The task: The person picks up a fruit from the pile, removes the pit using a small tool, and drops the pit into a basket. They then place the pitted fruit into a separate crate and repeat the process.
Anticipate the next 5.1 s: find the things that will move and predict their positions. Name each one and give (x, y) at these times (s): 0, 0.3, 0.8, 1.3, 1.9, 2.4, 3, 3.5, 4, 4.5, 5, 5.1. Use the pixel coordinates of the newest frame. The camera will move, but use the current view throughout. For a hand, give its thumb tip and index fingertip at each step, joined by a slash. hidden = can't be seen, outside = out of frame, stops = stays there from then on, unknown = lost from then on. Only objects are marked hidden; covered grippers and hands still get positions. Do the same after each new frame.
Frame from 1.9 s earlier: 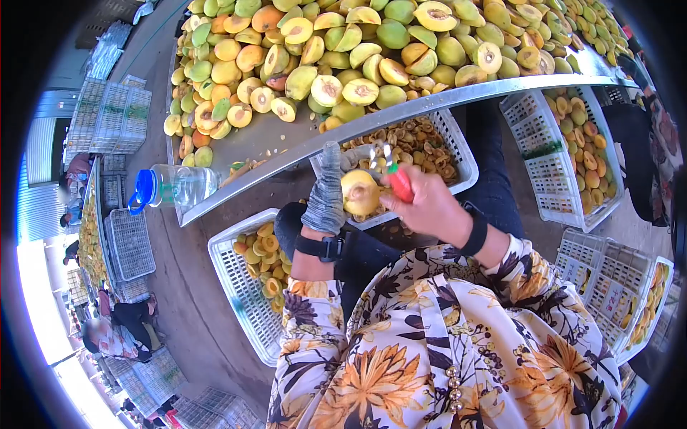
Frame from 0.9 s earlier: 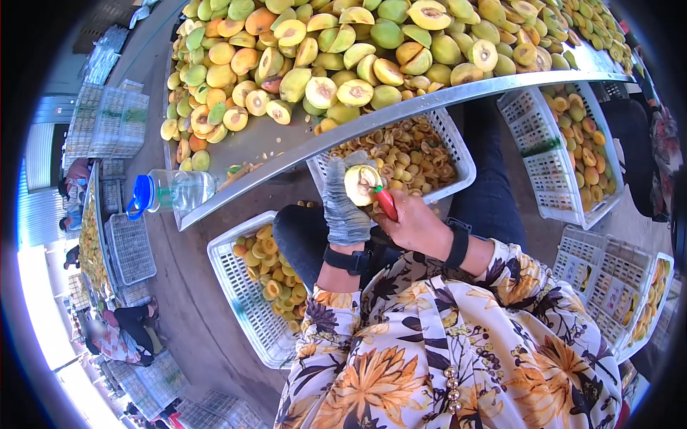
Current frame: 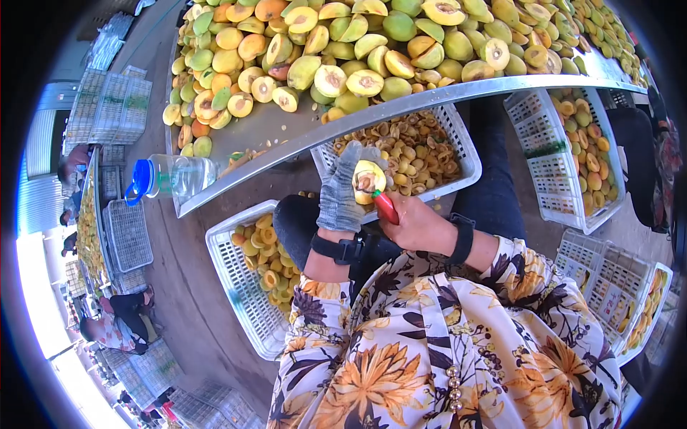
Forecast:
red-handled pitting tool: (383, 204) (383, 206) (380, 209) (387, 208) (393, 196) (403, 179) (383, 170) (387, 170) (398, 160) (386, 184) (390, 198) (389, 201)
yellow peach half: (368, 181) (372, 180) (371, 183) (374, 185) (353, 188) hidden hidden hidden hidden hidden hidden hidden
yellow peach half: (284, 99) (284, 99) (284, 99) (284, 99) (284, 99) (284, 99) (357, 165) (360, 172) (369, 175) (353, 177) (376, 176) (374, 180)
left hand: (351, 149)/(367, 151) (355, 152)/(363, 153) (356, 151)/(374, 157) (360, 150)/(373, 156) (320, 163)/(351, 167) (275, 123)/(249, 102) (356, 145)/(356, 139) (321, 148)/(350, 143) (343, 147)/(365, 144) (320, 152)/(337, 144) (356, 150)/(366, 148) (351, 149)/(359, 148)
right hand: (382, 220)/(384, 215) (386, 238)/(384, 234) (377, 242)/(376, 238) (386, 227)/(384, 207) (381, 223)/(377, 216) (404, 205)/(405, 188) (367, 198)/(380, 153) (368, 187)/(376, 187) (374, 177)/(381, 173) (380, 199)/(388, 180) (392, 206)/(399, 200) (392, 212)/(397, 205)

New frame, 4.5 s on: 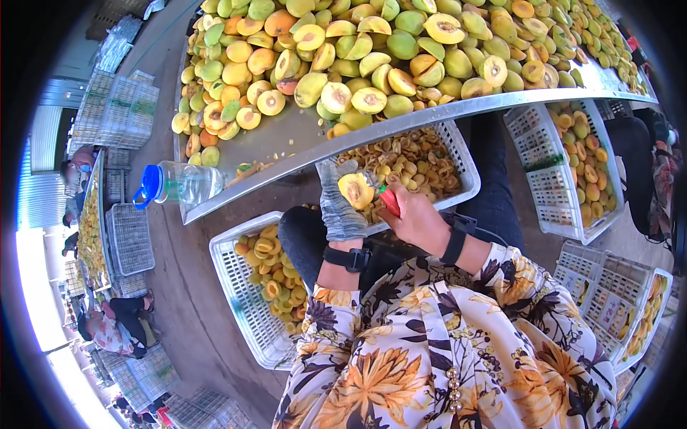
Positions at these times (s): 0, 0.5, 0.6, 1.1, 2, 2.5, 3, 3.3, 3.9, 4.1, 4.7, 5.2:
red-handled pitting tool: (388, 197) (392, 212) (390, 214) (385, 224) (406, 194) (401, 162) (382, 194) (388, 205) (384, 208) (386, 194) (402, 199) (397, 204)
yellow peach half: (356, 191) (378, 190) (377, 193) (370, 202) hidden hidden hidden hidden hidden hidden hidden hidden
yellow peach half: (336, 98) (336, 98) (336, 98) (336, 98) (336, 98) (362, 149) (356, 178) (375, 179) (369, 187) (363, 182) (390, 171) (386, 179)
left hand: (326, 166)/(341, 159) (360, 165)/(369, 163) (355, 164)/(363, 163) (354, 166)/(372, 178) (299, 131)/(284, 121) (357, 143)/(345, 128) (322, 158)/(345, 151) (349, 161)/(356, 152) (351, 161)/(356, 156) (346, 161)/(361, 153) (380, 165)/(382, 148) (372, 159)/(374, 149)
right hand: (382, 212)/(390, 194) (393, 219)/(400, 213) (393, 225)/(398, 218) (387, 235)/(385, 228) (408, 211)/(413, 200) (383, 180)/(396, 156) (380, 208)/(389, 190) (389, 218)/(394, 207) (391, 220)/(391, 206) (397, 206)/(400, 195) (400, 211)/(406, 198) (399, 219)/(402, 205)

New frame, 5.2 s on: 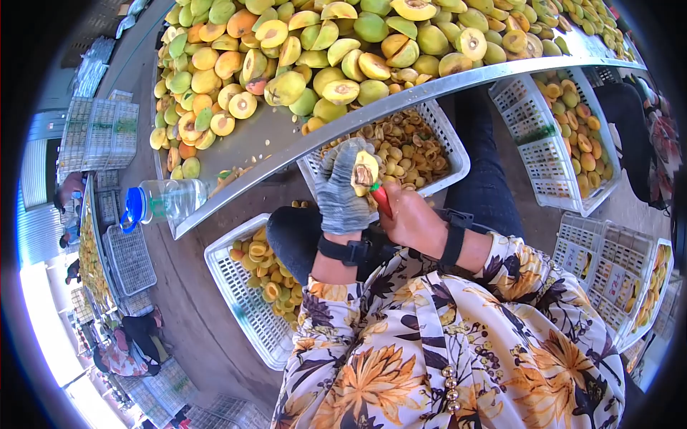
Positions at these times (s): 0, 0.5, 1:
right hand: (384, 212)/(385, 196) (378, 196)/(383, 186) (380, 209)/(382, 198)

